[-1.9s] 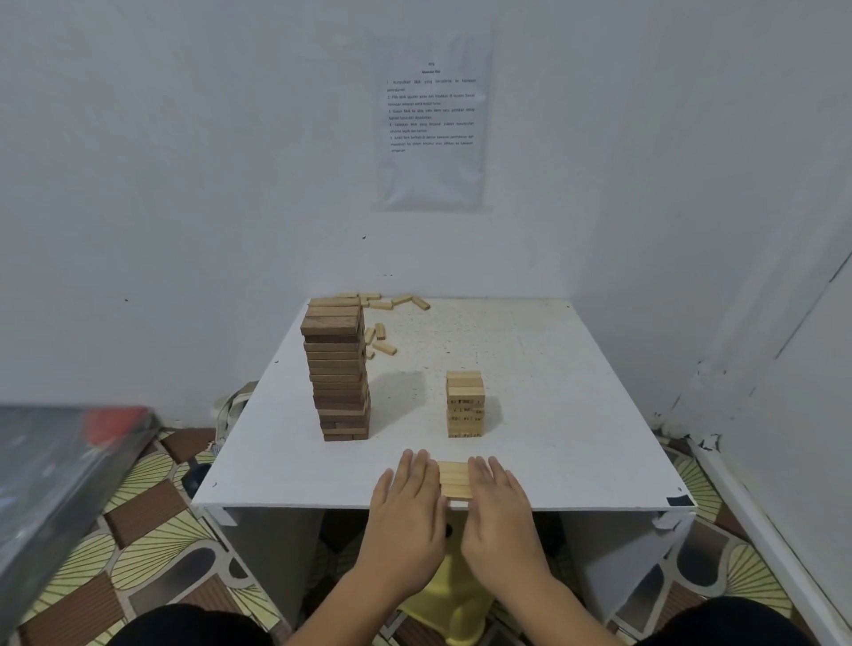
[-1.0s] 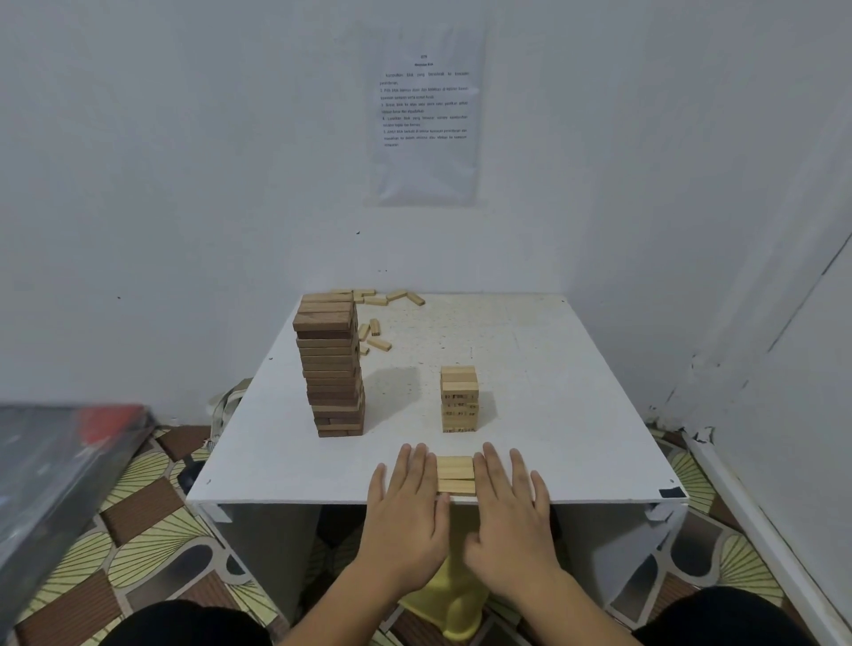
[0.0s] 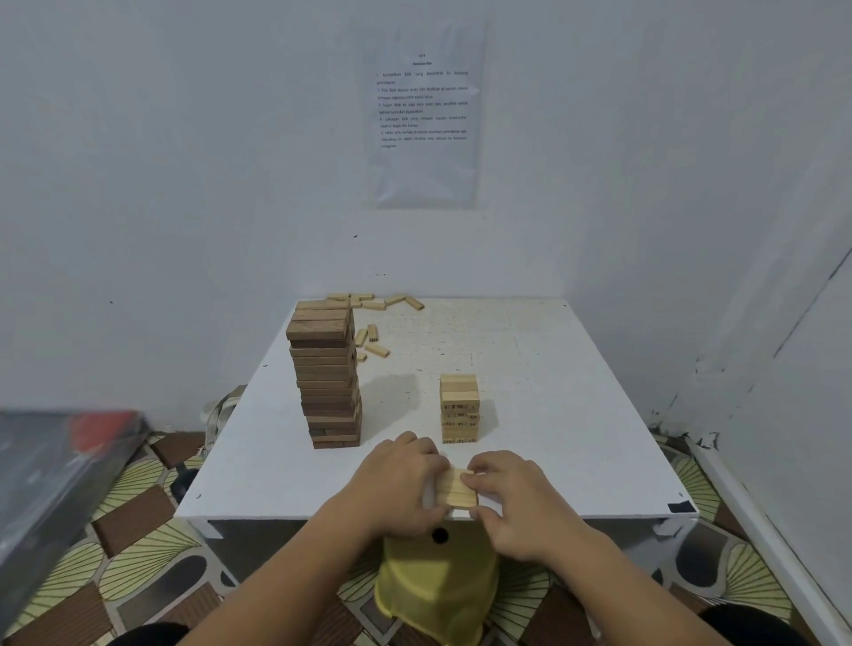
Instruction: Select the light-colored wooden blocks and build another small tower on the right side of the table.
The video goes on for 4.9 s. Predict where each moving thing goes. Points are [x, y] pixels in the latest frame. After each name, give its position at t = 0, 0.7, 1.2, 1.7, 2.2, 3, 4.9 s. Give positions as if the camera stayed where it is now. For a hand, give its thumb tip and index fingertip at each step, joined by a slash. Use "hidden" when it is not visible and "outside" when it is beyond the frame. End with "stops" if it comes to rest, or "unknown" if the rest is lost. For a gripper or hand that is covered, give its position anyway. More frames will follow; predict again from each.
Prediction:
row of three light wooden blocks: [457, 489] [463, 379] stops
left hand: [454, 504]/[450, 462] [467, 397]/[461, 365] [462, 395]/[457, 367] [461, 396]/[455, 358] [456, 395]/[456, 359] [300, 342]/[306, 339] unknown
right hand: [466, 504]/[458, 470] [484, 400]/[466, 377] [478, 398]/[462, 379] [478, 399]/[462, 380] [474, 406]/[463, 378] [408, 319]/[394, 309] [385, 354]/[370, 351]

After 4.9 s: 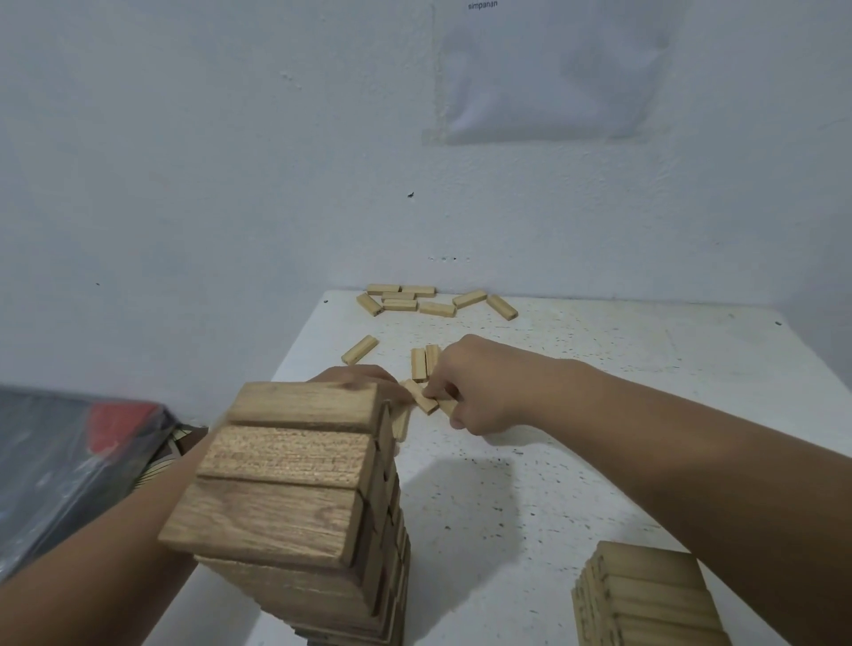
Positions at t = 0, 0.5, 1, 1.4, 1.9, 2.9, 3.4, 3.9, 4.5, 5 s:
light wooden block: [421, 396] [431, 404] [588, 438] outside outside outside outside outside outside outside
light wooden block: [449, 406] hidden hidden hidden hidden outside outside stops
right hand: [453, 413]/[427, 404] [442, 411]/[419, 389] [603, 443]/[592, 441] outside outside outside outside outside outside outside

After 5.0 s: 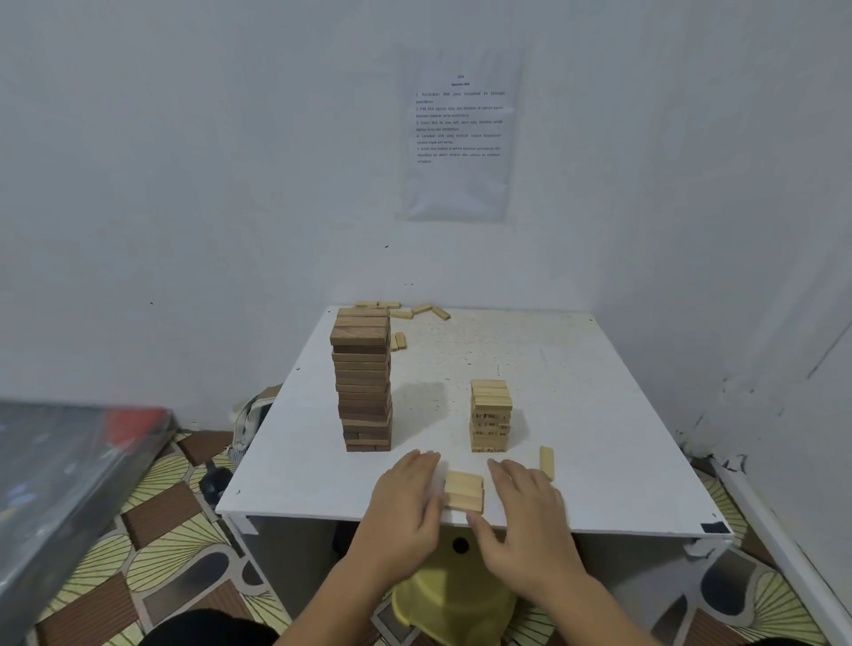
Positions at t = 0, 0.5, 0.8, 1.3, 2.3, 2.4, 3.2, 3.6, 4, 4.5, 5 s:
pair of light wooden blocks: [463, 497] [463, 497] [464, 497] [463, 496] [479, 487] [488, 448] [493, 389] stops
light wooden block: [465, 478] [463, 479] [465, 479] [465, 477] [478, 468] [487, 429] [489, 377] stops
left hand: [441, 486]/[440, 449] [445, 504]/[441, 461] [441, 493]/[439, 453] [443, 495]/[448, 493] [475, 501]/[471, 460] [484, 462]/[478, 425] [482, 401]/[481, 371] [490, 401]/[486, 359] [484, 402]/[488, 358] [491, 383]/[481, 346] [473, 353]/[474, 344]
right hand: [469, 510]/[487, 460] [470, 547]/[488, 468] [479, 528]/[494, 461] [475, 506]/[466, 476] [492, 507]/[479, 467] [502, 469]/[490, 432] [507, 403]/[493, 386] [506, 403]/[494, 377] [507, 407]/[493, 377] [507, 396]/[504, 356] [512, 354]/[503, 353]

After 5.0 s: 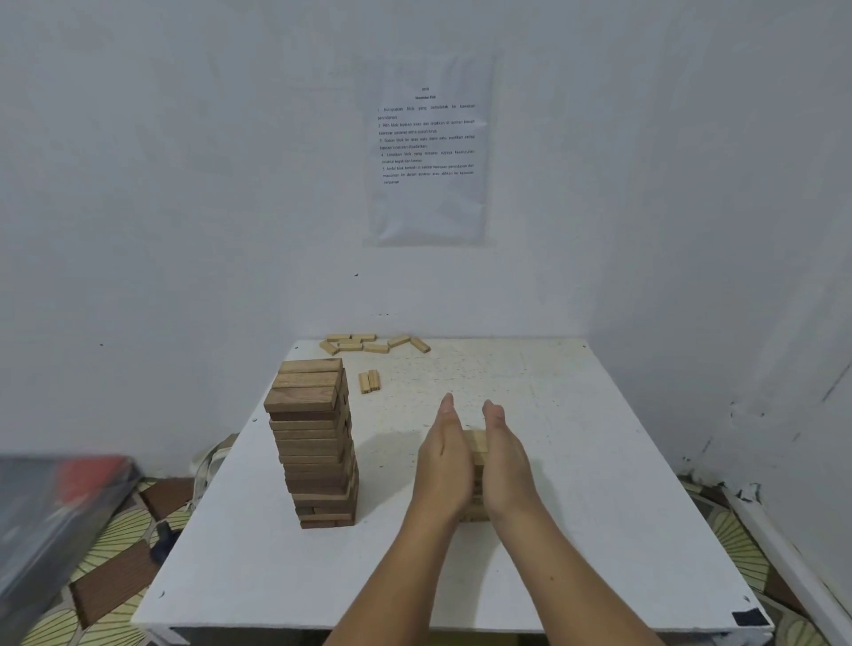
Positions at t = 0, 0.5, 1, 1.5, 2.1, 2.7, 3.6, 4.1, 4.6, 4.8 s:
light wooden block: hidden hidden hidden [314, 368] [335, 376] [347, 382] [430, 560] [449, 582] stops
pair of light wooden blocks: [370, 381] [370, 381] [370, 381] [370, 381] [369, 382] [382, 383] [486, 555] [472, 582] stops
left hand: [447, 406]/[450, 391] [440, 409]/[444, 388] [248, 543]/[283, 541] [265, 395]/[285, 385] [331, 374]/[338, 377] [348, 384]/[351, 375] [438, 585]/[437, 523] [457, 602]/[454, 543] [460, 606]/[458, 540] [462, 607]/[460, 548]
right hand: [492, 407]/[484, 400] [501, 408]/[490, 400] [455, 381]/[449, 355] [395, 364]/[386, 342] [374, 391]/[375, 377] [386, 397]/[396, 383] [478, 588]/[495, 559] [461, 606]/[460, 549] [472, 606]/[471, 529] [474, 607]/[471, 542]

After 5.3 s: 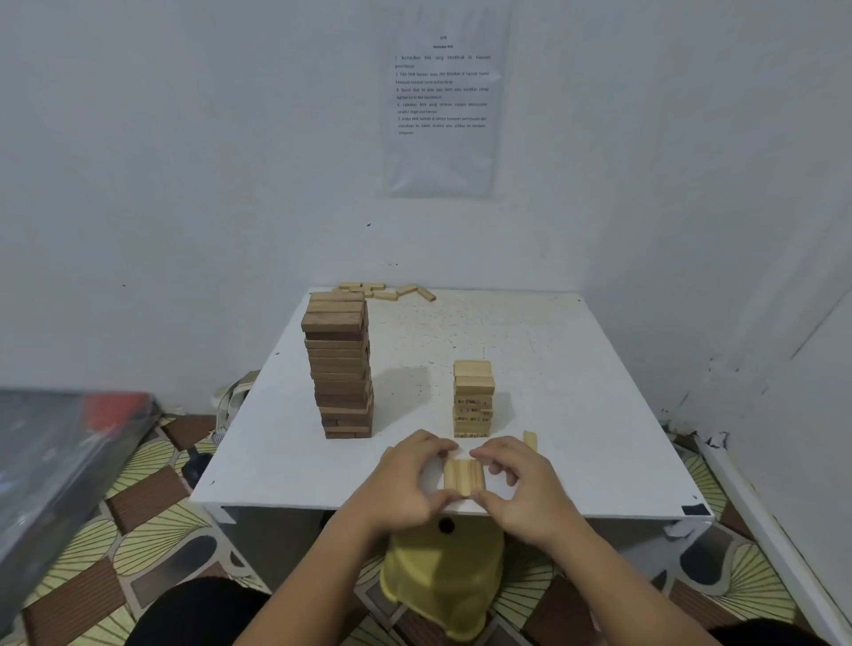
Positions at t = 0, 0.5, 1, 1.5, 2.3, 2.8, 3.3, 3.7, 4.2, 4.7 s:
light wooden block: [451, 477] [449, 479] [457, 490] [460, 488] [464, 490] [461, 489] [463, 490] [462, 489] [477, 440] [480, 371]
pair of light wooden blocks: [470, 477] [466, 476] [462, 472] [461, 469] [463, 470] [460, 469] [463, 469] [463, 469] [475, 419] [476, 356]
left hand: [459, 491]/[458, 447] [423, 468]/[445, 434] [429, 467]/[434, 437] [443, 496]/[432, 476] [450, 479]/[444, 434] [448, 495]/[437, 443] [446, 480]/[442, 433] [448, 489]/[454, 472] [476, 447]/[469, 412] [475, 373]/[472, 343]
right hand: [472, 492]/[469, 455] [444, 490]/[464, 475] [474, 498]/[483, 453] [471, 551]/[484, 474] [475, 490]/[481, 436] [471, 499]/[486, 442] [479, 496]/[484, 438] [474, 493]/[463, 469] [493, 454]/[482, 421] [495, 379]/[480, 364]

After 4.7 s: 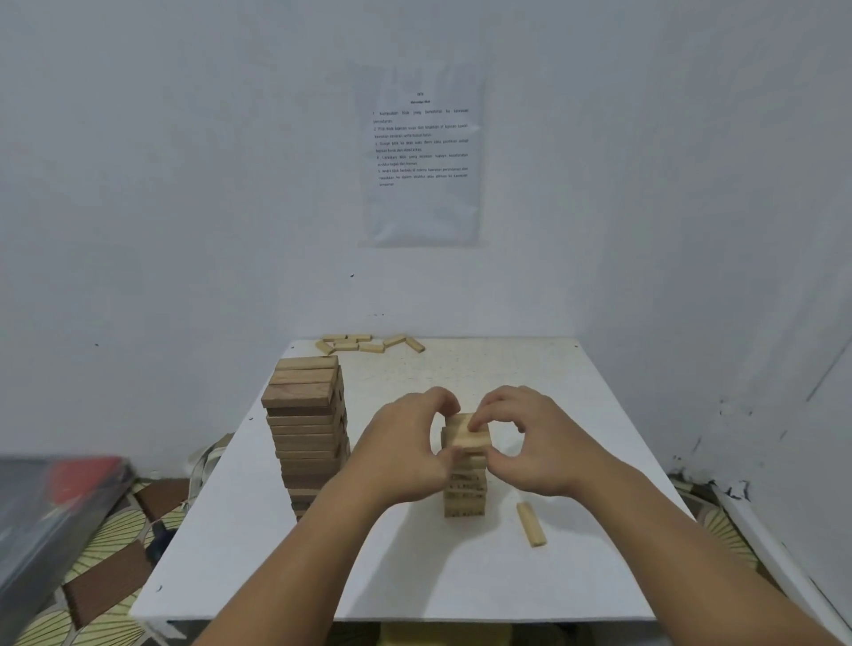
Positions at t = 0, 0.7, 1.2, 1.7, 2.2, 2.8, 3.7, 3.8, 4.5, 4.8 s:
left hand: [462, 448]/[459, 411] [462, 459]/[458, 410] [463, 457]/[461, 392] [474, 444]/[451, 385] [443, 417]/[438, 397] [435, 419]/[431, 397] [317, 283]/[330, 281] [322, 312]/[329, 315] [391, 358]/[384, 357] [388, 364]/[379, 353]
right hand: [486, 452]/[469, 435] [483, 457]/[461, 430] [477, 461]/[460, 425] [475, 445]/[478, 395] [498, 418]/[466, 427] [502, 423]/[467, 438] [424, 327]/[418, 304] [427, 341]/[416, 319] [390, 347]/[387, 343] [391, 355]/[386, 351]

